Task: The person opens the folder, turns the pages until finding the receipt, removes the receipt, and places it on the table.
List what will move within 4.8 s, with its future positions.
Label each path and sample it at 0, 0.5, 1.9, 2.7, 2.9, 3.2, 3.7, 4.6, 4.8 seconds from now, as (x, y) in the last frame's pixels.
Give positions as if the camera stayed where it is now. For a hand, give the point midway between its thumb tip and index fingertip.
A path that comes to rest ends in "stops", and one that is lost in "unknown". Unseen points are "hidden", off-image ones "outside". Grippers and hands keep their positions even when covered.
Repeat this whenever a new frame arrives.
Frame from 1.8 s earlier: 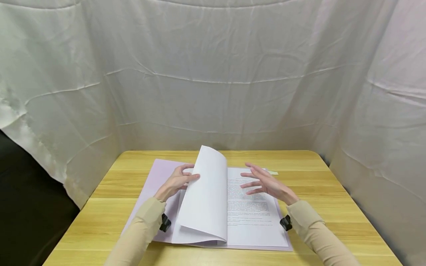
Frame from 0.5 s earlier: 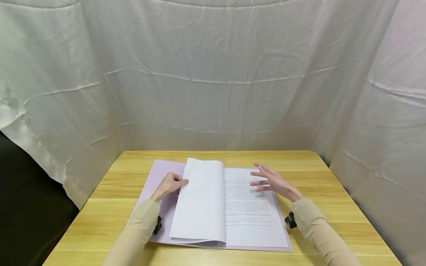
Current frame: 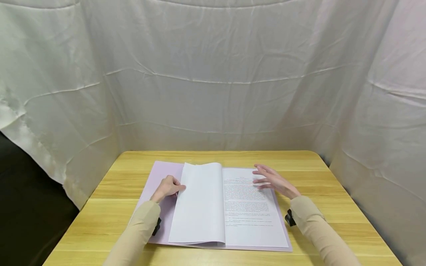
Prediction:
left hand: (184, 189) (183, 191) (185, 187) (193, 187) (199, 186) (205, 188) (205, 189) (204, 185) (203, 184)

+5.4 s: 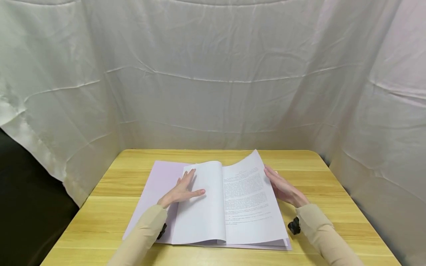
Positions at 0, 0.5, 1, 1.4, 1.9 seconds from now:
white printed page: (250, 199) (247, 198) (244, 196) (237, 195) (232, 195)
left hand: (201, 180) (201, 177) (201, 175) (205, 173) (212, 169)
right hand: (263, 167) (260, 167) (256, 166) (252, 165) (248, 166)

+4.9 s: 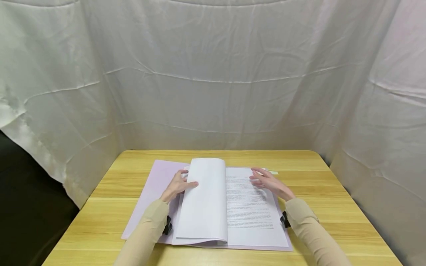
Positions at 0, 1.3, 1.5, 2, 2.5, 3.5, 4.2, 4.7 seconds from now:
left hand: (194, 178) (188, 182) (188, 182) (191, 183) (195, 185) (198, 186) (198, 185) (201, 182)
right hand: (254, 172) (253, 174) (253, 174) (255, 171) (258, 169) (262, 165) (260, 167) (256, 170)

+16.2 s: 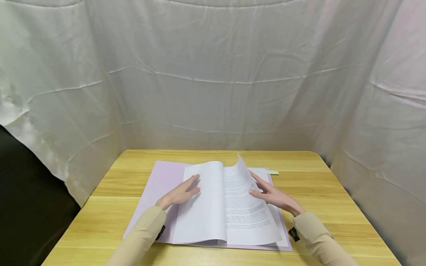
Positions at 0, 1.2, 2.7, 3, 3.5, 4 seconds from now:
white printed page: (246, 204) (234, 200) (206, 193) (205, 193) (202, 197) (201, 201)
left hand: (200, 181) (212, 179) (206, 176) (204, 176) (196, 180) (190, 185)
right hand: (250, 181) (238, 184) (231, 184) (235, 180) (246, 174) (252, 172)

